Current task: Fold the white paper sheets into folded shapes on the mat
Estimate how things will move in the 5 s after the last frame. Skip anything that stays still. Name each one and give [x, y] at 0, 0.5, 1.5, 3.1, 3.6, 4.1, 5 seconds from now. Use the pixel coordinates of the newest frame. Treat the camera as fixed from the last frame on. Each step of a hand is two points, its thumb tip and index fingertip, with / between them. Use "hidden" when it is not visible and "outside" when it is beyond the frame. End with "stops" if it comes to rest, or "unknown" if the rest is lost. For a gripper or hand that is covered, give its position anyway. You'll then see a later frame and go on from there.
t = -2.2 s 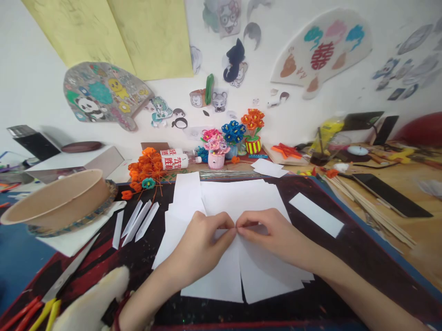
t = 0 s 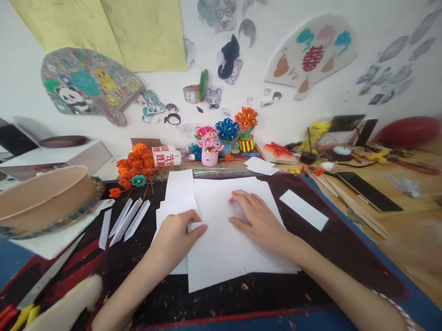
white rectangular paper piece: [216, 252] [216, 255] [209, 258] [213, 232] [210, 251] stops
white square paper piece: [260, 240] [259, 239] [253, 233] [255, 229] [254, 234] stops
left hand: [205, 226]/[199, 235] [204, 232]/[195, 241] [194, 236]/[186, 242] [193, 209]/[215, 197] unknown
right hand: [234, 218]/[230, 206] [234, 218]/[230, 205] [233, 237]/[229, 202] [248, 230]/[246, 217] [247, 228]/[245, 219] [252, 231]/[244, 218] [250, 240]/[247, 224]

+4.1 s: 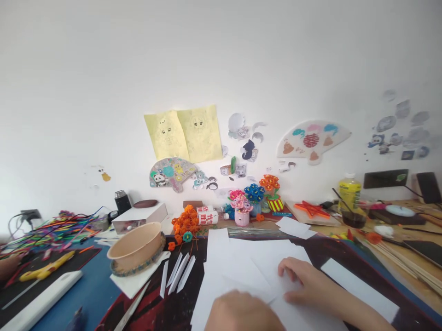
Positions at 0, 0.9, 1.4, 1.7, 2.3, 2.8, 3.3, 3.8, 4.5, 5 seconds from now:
white rectangular paper piece: [247, 280] [247, 280] [247, 280] [247, 280] [247, 280] [247, 280] [252, 283] [269, 304] [274, 313] [272, 319]
white square paper piece: [285, 281] [285, 281] [285, 281] [285, 281] [285, 281] [292, 294] [295, 259] [278, 258] [289, 260] [285, 281]
left hand: [262, 313]/[269, 310] [247, 301]/[260, 285] [246, 305]/[262, 288] [246, 306]/[262, 289] [246, 304]/[262, 288] [245, 305]/[261, 287] [239, 285]/[250, 270] [244, 285]/[245, 273] [252, 302]/[250, 285] [228, 273]/[230, 266]
right hand: [296, 300]/[284, 283] [295, 310]/[288, 289] [291, 306]/[288, 290] [290, 305]/[286, 284] [287, 302]/[289, 287] [294, 296]/[292, 289] [297, 242]/[298, 242] [286, 246]/[289, 248] [298, 246]/[297, 241] [292, 268]/[287, 252]

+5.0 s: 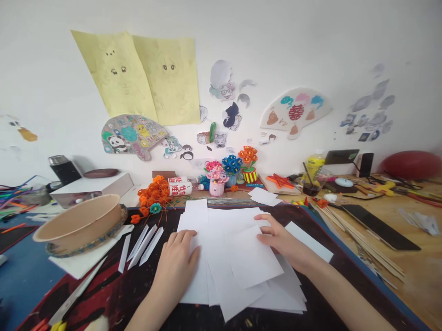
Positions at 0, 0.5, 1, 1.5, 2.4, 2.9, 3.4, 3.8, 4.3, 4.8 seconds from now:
white square paper piece: [254, 257] [244, 252] [231, 243] [222, 241] [226, 238] [219, 233] [220, 233] [220, 234] [221, 234] [215, 233]
folded white paper strip: [310, 242] [310, 242] [310, 242] [310, 242] [275, 225] [254, 230] [254, 231] [254, 231] [255, 231] [234, 246]
left hand: [195, 247]/[197, 239] [209, 251]/[210, 247] [222, 243]/[218, 254] [216, 242]/[208, 257] [218, 240]/[213, 252] [208, 231]/[202, 246] [208, 231]/[206, 244] [208, 231]/[205, 244] [207, 232]/[205, 246] [220, 242]/[224, 246]
right hand: [259, 237]/[255, 221] [248, 249]/[243, 226] [237, 238]/[236, 232] [248, 224]/[252, 237] [279, 209]/[286, 216] [256, 216]/[267, 222] [258, 215]/[268, 221] [257, 216]/[268, 221] [258, 216]/[268, 221] [238, 224]/[248, 230]

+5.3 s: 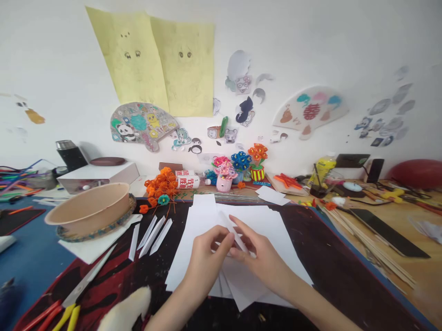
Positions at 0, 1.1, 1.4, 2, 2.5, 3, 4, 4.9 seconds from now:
white square paper piece: hidden hidden hidden hidden [231, 239] [232, 236] [243, 231] [245, 231]
folded white paper strip: [235, 235] [231, 246] [241, 256] [238, 247] [231, 236] [232, 235] [244, 231] [246, 232]
left hand: [234, 235]/[237, 244] [237, 239]/[234, 256] [240, 243]/[235, 268] [245, 251]/[239, 250] [219, 228]/[216, 230] [221, 236]/[210, 217] [228, 226]/[216, 246] [231, 231]/[220, 251]
right hand: [230, 246]/[229, 218] [240, 248]/[223, 238] [245, 252]/[232, 265] [244, 250]/[254, 259] [241, 236]/[254, 242] [243, 237]/[252, 243] [259, 226]/[265, 238] [263, 222]/[274, 239]

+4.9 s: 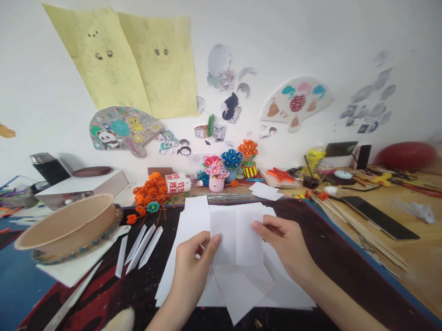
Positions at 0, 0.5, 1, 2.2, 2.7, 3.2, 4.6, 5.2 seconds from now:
white square paper piece: [235, 235] [236, 236] [235, 237] [235, 239] [235, 242] [234, 243] [234, 238] [246, 223]
folded white paper strip: [236, 235] [237, 236] [236, 237] [236, 238] [238, 241] [237, 242] [233, 237] [209, 221]
left hand: [220, 236]/[209, 260] [221, 236]/[212, 260] [219, 235]/[213, 259] [218, 236]/[212, 259] [219, 236]/[217, 256] [216, 235]/[213, 259] [222, 237]/[216, 246] [199, 224]/[196, 235]
right hand: [253, 224]/[266, 240] [254, 223]/[267, 241] [254, 223]/[267, 241] [254, 224]/[264, 242] [253, 224]/[262, 242] [251, 226]/[261, 241] [243, 240]/[251, 252] [254, 222]/[266, 239]

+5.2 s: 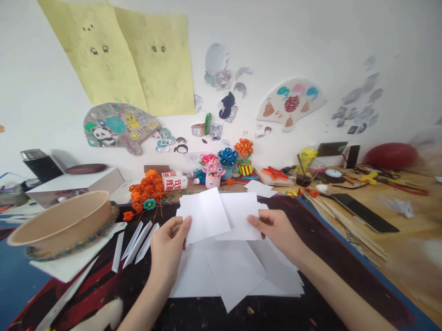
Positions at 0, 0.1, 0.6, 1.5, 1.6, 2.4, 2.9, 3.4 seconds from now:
folded white paper strip: [205, 216] [199, 214] [204, 216] [218, 243] [217, 242] [217, 244] [222, 242] [224, 242]
left hand: [196, 219]/[192, 230] [191, 218]/[188, 229] [197, 221]/[195, 229] [207, 232]/[204, 239] [207, 232]/[204, 239] [212, 232]/[211, 246] [218, 246]/[216, 224] [229, 255]/[227, 224]
right hand: [248, 217]/[259, 232] [254, 210]/[256, 221] [261, 205]/[259, 201] [221, 223]/[232, 244] [220, 227]/[236, 242] [221, 225]/[228, 238] [223, 222]/[241, 237] [221, 239]/[221, 233]

